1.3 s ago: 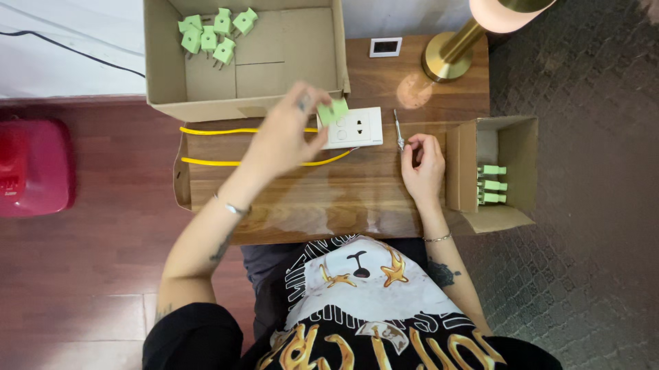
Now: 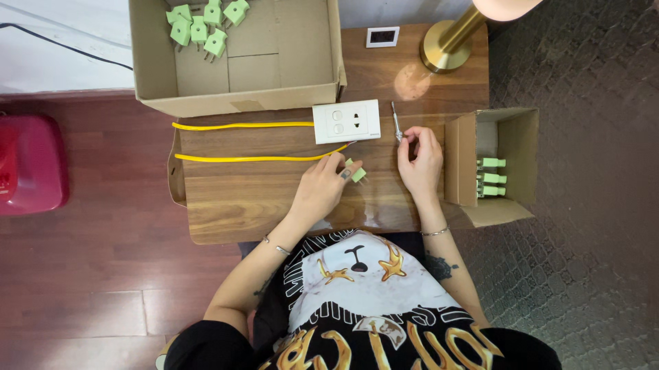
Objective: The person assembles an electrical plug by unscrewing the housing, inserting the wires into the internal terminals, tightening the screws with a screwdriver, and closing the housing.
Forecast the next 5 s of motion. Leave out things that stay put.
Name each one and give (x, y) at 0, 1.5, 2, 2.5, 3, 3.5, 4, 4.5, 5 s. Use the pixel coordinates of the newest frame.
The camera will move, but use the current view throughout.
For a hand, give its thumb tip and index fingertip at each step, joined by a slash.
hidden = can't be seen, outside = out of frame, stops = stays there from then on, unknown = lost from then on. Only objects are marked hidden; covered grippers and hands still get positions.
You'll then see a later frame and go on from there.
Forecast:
clear-handled screwdriver: (397, 127) (401, 138) (409, 148) (384, 151) (376, 151) (367, 161) (364, 161) (369, 164) (364, 159)
right hand: (404, 141)/(407, 135) (398, 148)/(411, 148) (398, 146)/(412, 144) (370, 150)/(383, 146) (362, 151)/(375, 147) (353, 162)/(366, 159) (357, 160)/(354, 159) (356, 172)/(361, 157) (364, 160)/(350, 153)

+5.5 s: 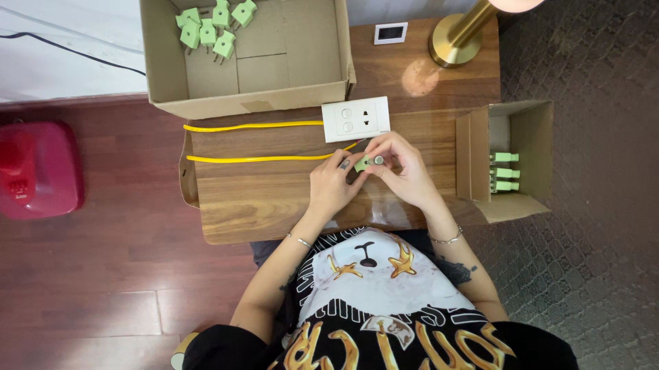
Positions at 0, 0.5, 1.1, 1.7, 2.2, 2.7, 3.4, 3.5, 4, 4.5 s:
clear-handled screwdriver: (376, 160) (379, 155) (377, 155) (374, 159) (377, 153) (375, 156) (372, 154) (372, 154) (394, 156) (421, 128)
right hand: (363, 168)/(369, 156) (366, 169)/(370, 144) (381, 156)/(364, 153) (365, 163)/(367, 153) (373, 164)/(371, 135) (371, 160)/(368, 153) (370, 158)/(366, 146) (369, 159)/(365, 147) (393, 158)/(393, 148) (423, 141)/(430, 140)

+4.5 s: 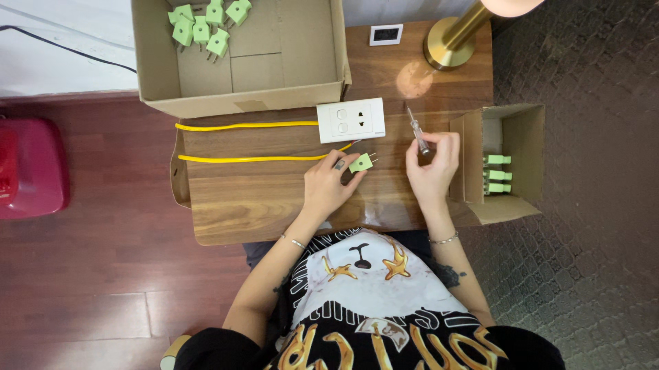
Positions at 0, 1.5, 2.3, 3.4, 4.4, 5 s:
metal plug prong: (373, 154) (372, 160) (371, 170) hidden (371, 171) (370, 171)
metal plug prong: (375, 159) (374, 166) (371, 176) hidden (371, 178) (371, 177)
left hand: (362, 172)/(357, 158) (360, 178)/(356, 163) (353, 186)/(352, 168) stops
right hand: (417, 142)/(424, 141) (386, 155)/(379, 149) (362, 182)/(363, 164) (363, 183)/(362, 165) (374, 161)/(367, 155) (373, 162)/(366, 157)

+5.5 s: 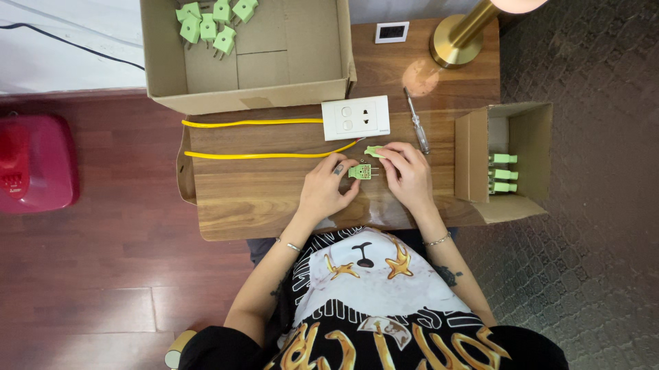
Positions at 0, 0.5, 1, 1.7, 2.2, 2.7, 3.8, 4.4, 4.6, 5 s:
right hand: (382, 157)/(376, 152) (384, 158)/(380, 157) (375, 167)/(375, 166) (375, 167)/(375, 167) (381, 164)/(381, 163) (382, 161)/(383, 160) (375, 175)/(375, 174) (382, 166)/(381, 166) (383, 166)/(383, 165) (374, 173)/(375, 165)

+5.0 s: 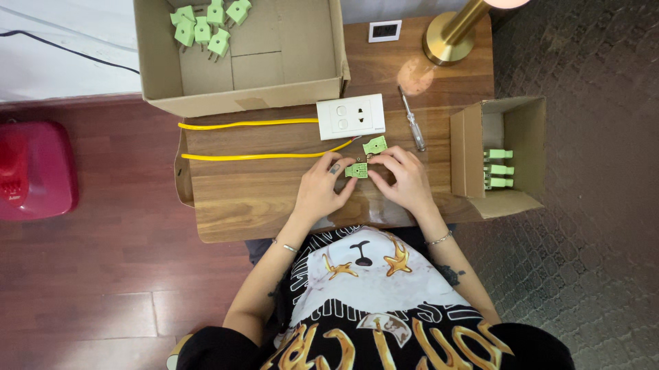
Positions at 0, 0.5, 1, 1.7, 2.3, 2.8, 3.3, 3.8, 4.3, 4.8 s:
yellow cable with stripped end: (272, 156) (273, 157) (267, 167) stops
left hand: (354, 180)/(354, 163) (342, 155)/(346, 150) (334, 165)/(335, 162) (338, 174)/(342, 174) stops

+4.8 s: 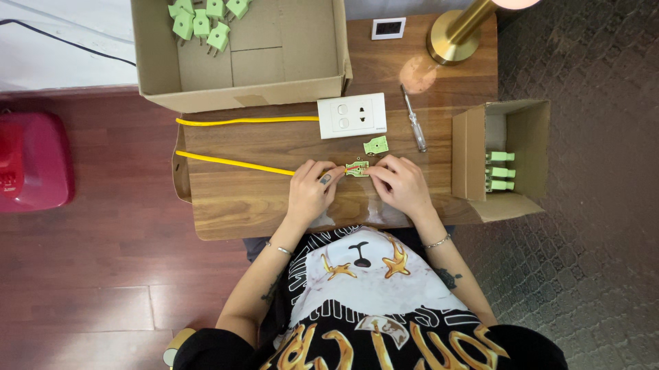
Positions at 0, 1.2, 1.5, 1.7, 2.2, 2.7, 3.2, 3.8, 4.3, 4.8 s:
right hand: (373, 174)/(368, 174) (384, 159)/(384, 158) (381, 162)/(380, 163) (378, 164)/(378, 164) (370, 169)/(370, 166) (369, 170)/(369, 165) (369, 170)/(370, 165) (377, 155)/(375, 147) (382, 154)/(380, 145) (382, 155)/(383, 139)

